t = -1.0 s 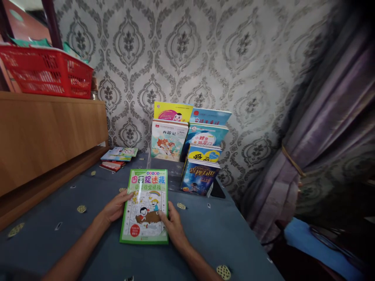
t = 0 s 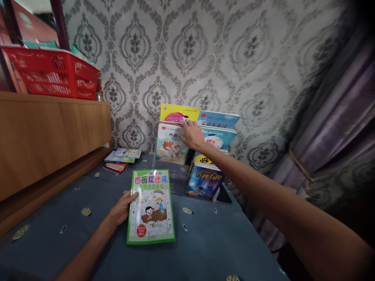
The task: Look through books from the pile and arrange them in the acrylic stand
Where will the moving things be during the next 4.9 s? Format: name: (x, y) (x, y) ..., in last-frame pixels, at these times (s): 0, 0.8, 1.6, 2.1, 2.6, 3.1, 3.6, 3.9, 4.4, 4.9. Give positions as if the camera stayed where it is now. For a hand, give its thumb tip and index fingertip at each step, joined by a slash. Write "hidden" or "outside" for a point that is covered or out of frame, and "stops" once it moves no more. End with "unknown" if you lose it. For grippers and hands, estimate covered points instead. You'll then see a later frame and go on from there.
green-bordered picture puzzle book: (151, 205) (144, 169) (178, 93) (178, 95) (166, 102) (171, 110) (178, 118) (176, 118) (178, 120) (179, 122)
left hand: (141, 194)/(142, 190) (130, 166)/(131, 159) (167, 88)/(165, 82) (162, 84)/(165, 85) (147, 86)/(160, 87) (152, 98)/(162, 97) (161, 111)/(166, 116) (162, 117)/(159, 123) (164, 119)/(163, 111) (165, 118)/(173, 112)
right hand: (181, 134)/(182, 127) (182, 136)/(180, 129) (184, 136)/(180, 131) (185, 136)/(181, 131) (184, 136)/(181, 131) (190, 137)/(187, 131) (195, 124)/(191, 121) (196, 120)/(191, 118) (198, 126)/(192, 123) (197, 134)/(190, 130)

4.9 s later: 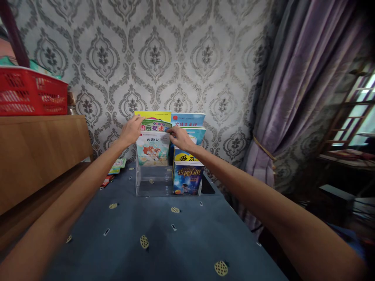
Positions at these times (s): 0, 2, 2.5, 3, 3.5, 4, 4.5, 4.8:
left hand: (140, 125)/(147, 118) (140, 141)/(143, 133) (140, 138)/(140, 132) (142, 143)/(144, 139) (142, 143)/(144, 140) (141, 144)/(143, 142) stops
right hand: (171, 136)/(166, 133) (169, 139)/(165, 127) (171, 138)/(166, 127) (168, 157)/(166, 147) (165, 150)/(167, 141) (167, 147)/(167, 139) (166, 148)/(165, 141) (165, 151)/(165, 143)

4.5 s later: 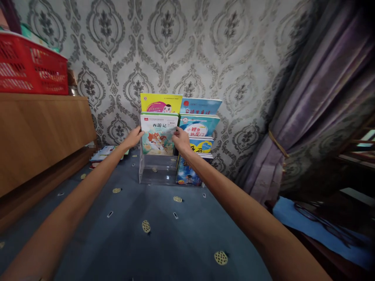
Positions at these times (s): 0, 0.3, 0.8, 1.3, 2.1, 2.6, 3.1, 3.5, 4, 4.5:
small pastel book with a boy on grass cover: (124, 150) (124, 150) (124, 150) (121, 148) (124, 147) (115, 158) (115, 190) (115, 194) (128, 207) (153, 224)
left hand: (144, 132)/(147, 130) (144, 132)/(146, 131) (130, 162)/(132, 158) (126, 159)/(125, 156) (124, 155)/(125, 155) (112, 175)/(118, 170) (97, 221)/(109, 212) (101, 193)/(97, 187) (115, 200)/(115, 190) (142, 215)/(144, 197)
right hand: (173, 137)/(172, 129) (172, 140)/(172, 132) (155, 195)/(148, 193) (153, 199)/(147, 200) (154, 198)/(148, 199) (153, 198)/(147, 199) (153, 199)/(146, 199) (153, 199)/(146, 200) (153, 198)/(147, 198) (150, 202)/(143, 199)

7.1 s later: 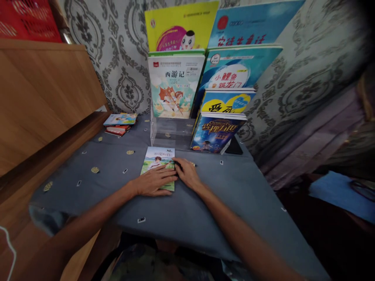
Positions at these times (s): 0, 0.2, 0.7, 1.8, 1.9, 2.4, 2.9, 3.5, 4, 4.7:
left hand: (171, 195)/(179, 179) (166, 185)/(172, 170) (149, 165)/(149, 154) (174, 200)/(177, 189) (171, 202)/(174, 192) (169, 177)/(174, 170) (175, 168)/(178, 160) (169, 191)/(173, 185) (164, 198)/(165, 197) (171, 179)/(172, 167)
right hand: (176, 165)/(170, 159) (176, 166)/(169, 159) (175, 166)/(169, 160) (176, 165)/(169, 160) (177, 165)/(170, 159) (180, 163)/(175, 155) (180, 162)/(176, 154) (177, 164)/(175, 153) (176, 163)/(174, 153) (179, 160)/(174, 157)

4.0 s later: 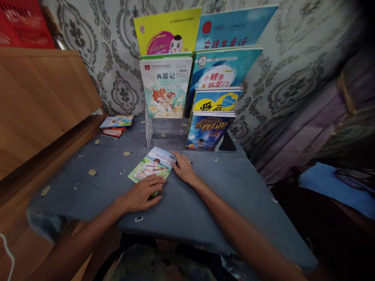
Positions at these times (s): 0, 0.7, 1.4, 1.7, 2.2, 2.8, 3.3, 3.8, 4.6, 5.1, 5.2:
small pastel book with a boy on grass cover: (153, 168) (150, 166) (150, 166) (150, 165) (149, 159) (150, 159) (150, 159) (149, 158) (149, 159) stops
left hand: (161, 196)/(162, 194) (167, 177)/(168, 166) (161, 179)/(167, 172) (159, 178)/(163, 169) (154, 171)/(161, 165) (157, 171)/(159, 164) (157, 170)/(159, 164) (157, 168)/(160, 165) (158, 170)/(161, 166) (138, 154)/(138, 150) (138, 157)/(137, 154)
right hand: (172, 162)/(170, 152) (174, 158)/(170, 156) (175, 158)/(171, 156) (175, 159)/(170, 157) (174, 160)/(169, 158) (173, 160)/(169, 158) (175, 160)/(171, 157) (177, 162)/(172, 155) (173, 167)/(167, 162) (172, 169)/(166, 166) (173, 169)/(167, 166)

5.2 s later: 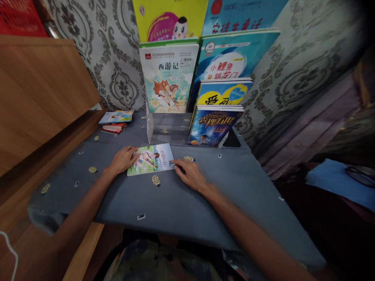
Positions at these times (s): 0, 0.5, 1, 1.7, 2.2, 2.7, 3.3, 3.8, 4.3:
small pastel book with a boy on grass cover: (151, 158) (153, 169) (153, 169) (153, 168) (155, 169) (155, 172) stops
left hand: (139, 155)/(138, 151) (149, 185)/(143, 177) (144, 195)/(149, 187) (134, 195)/(148, 186) (141, 174)/(141, 168) (144, 183)/(137, 181) (146, 177)/(145, 169) (151, 158)/(150, 152) (149, 156)/(150, 150)
right hand: (175, 166)/(169, 163) (179, 163)/(174, 160) (178, 164)/(174, 161) (172, 168)/(166, 165) (169, 173)/(163, 171) (167, 176)/(162, 173) (156, 206)/(154, 199) (166, 166)/(165, 157) (166, 171)/(166, 160)

